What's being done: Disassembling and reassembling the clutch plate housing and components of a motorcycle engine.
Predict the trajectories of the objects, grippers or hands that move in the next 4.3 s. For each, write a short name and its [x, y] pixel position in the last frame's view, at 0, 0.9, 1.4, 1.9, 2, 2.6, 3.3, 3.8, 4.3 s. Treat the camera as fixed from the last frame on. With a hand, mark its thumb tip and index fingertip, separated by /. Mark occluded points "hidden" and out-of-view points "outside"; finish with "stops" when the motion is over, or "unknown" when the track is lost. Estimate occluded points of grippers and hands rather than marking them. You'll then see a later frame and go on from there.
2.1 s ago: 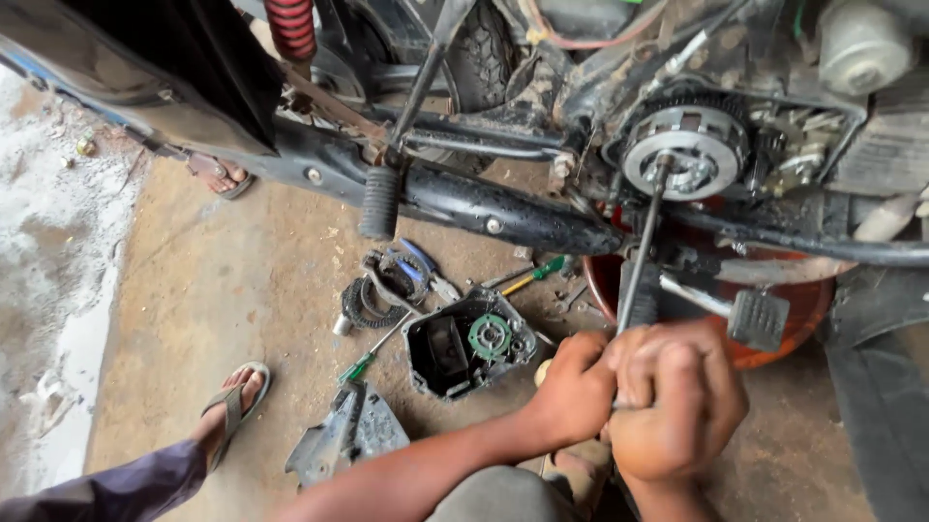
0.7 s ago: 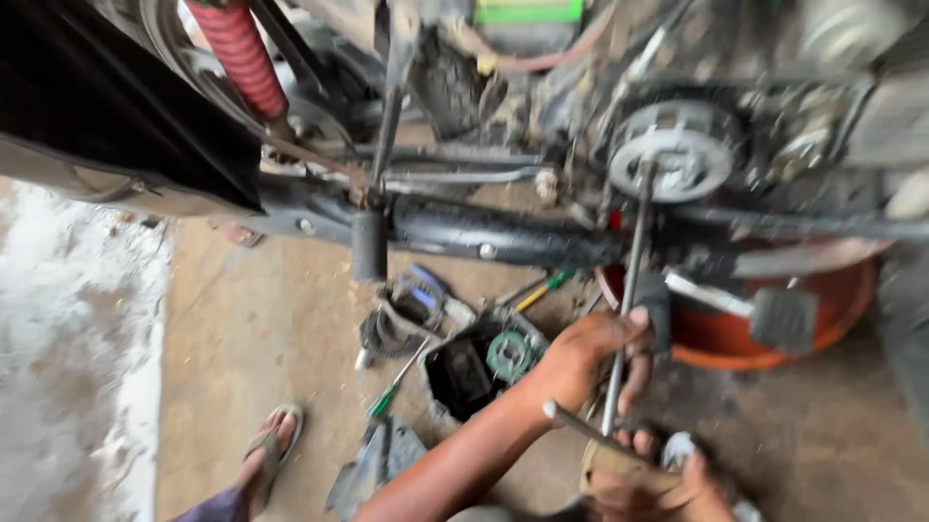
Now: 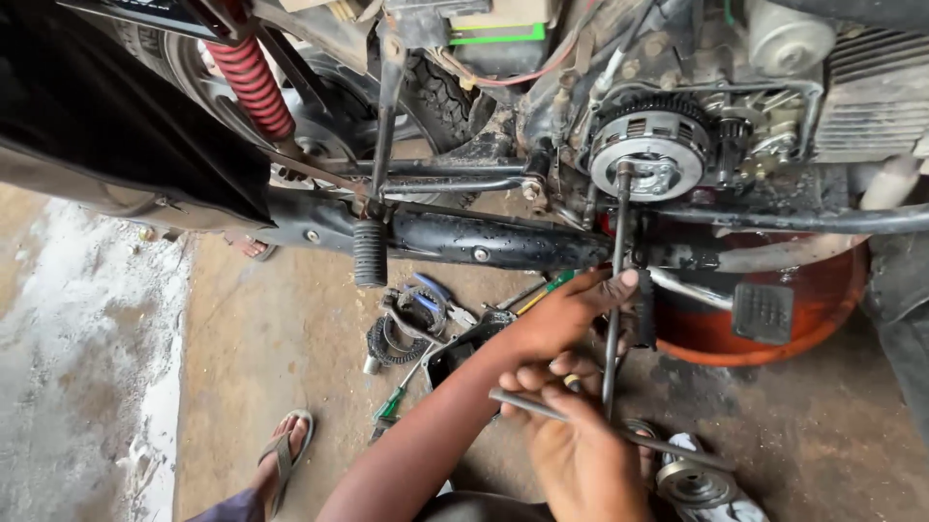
steel T-handle socket wrench: [615, 302] [601, 299] [568, 295] [587, 305] [592, 311] [635, 315] [616, 321] [625, 321] [633, 319]
left hand: [626, 276]/[627, 298] [613, 230]/[625, 271] [591, 236]/[604, 246] [620, 215]/[614, 226] [618, 210]/[612, 224] [638, 231]/[645, 241] [642, 238]/[630, 248] [648, 238]/[633, 238] [633, 216]/[647, 233]
right hand: [569, 391]/[556, 362] [549, 398]/[538, 394] [589, 422]/[594, 467] [563, 426]/[553, 380] [565, 429]/[556, 374] [640, 365]/[603, 362] [629, 343]/[591, 332] [619, 334]/[607, 340] [633, 321]/[618, 322]

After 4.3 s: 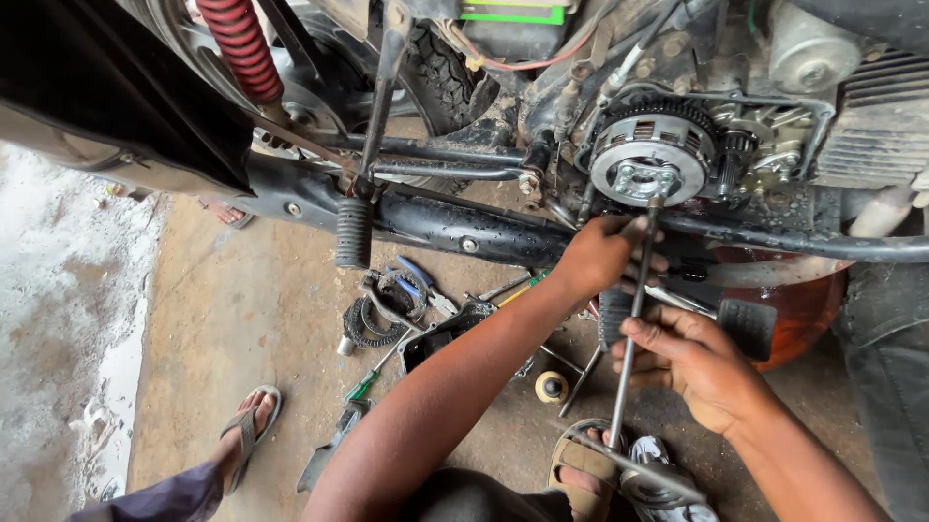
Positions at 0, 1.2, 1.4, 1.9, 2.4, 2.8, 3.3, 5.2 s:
steel T-handle socket wrench: [634, 325] [607, 314] [606, 319] [581, 308] [607, 313] [606, 315] [590, 313] [644, 316]
left hand: [647, 220]/[658, 239] [623, 214]/[631, 221] [628, 213]/[625, 216] [614, 207]/[604, 220] [629, 213]/[618, 222] [638, 218]/[621, 220] [624, 211]/[613, 219] [675, 208]/[678, 215]
right hand: [635, 327]/[618, 326] [592, 403]/[574, 362] [590, 384]/[570, 358] [596, 381]/[572, 353] [566, 403]/[562, 373] [565, 453]/[605, 397] [630, 419]/[506, 427] unknown

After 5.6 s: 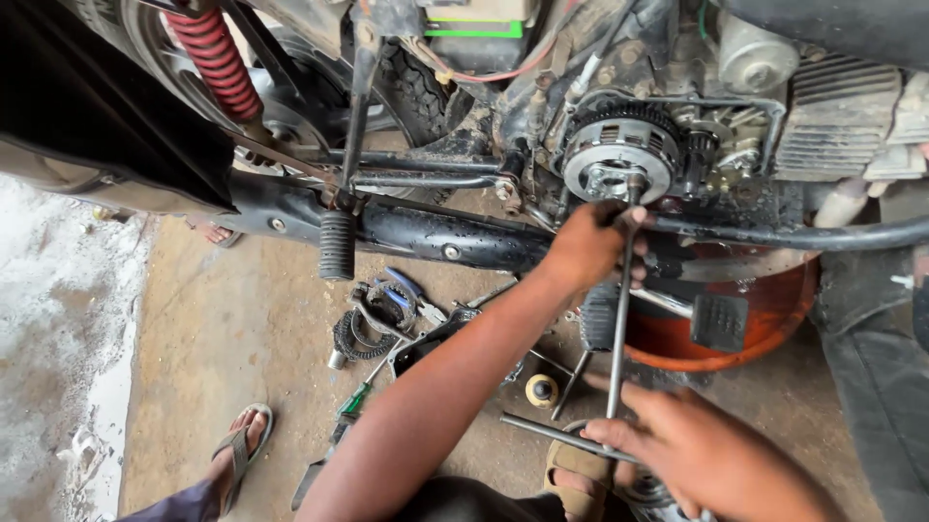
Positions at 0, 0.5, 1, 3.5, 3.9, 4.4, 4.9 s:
steel T-handle socket wrench: [623, 312] [641, 337] [660, 390] [647, 392] [643, 388] [655, 421] [736, 449]
round silver clutch plate assembly: [617, 168] [617, 168] [611, 171] [608, 202] [570, 219] [580, 312] [621, 376]
left hand: [641, 208]/[649, 223] [611, 189]/[595, 197] [645, 195]/[577, 184] [630, 217]/[559, 179] [577, 239]/[541, 218] [550, 330]/[558, 269] [603, 401]/[611, 303]
right hand: [591, 436]/[589, 392] [625, 409]/[618, 437] [657, 477]/[654, 484] outside/[636, 515] [631, 482]/[625, 465] [666, 507]/[662, 466] outside/[738, 505]

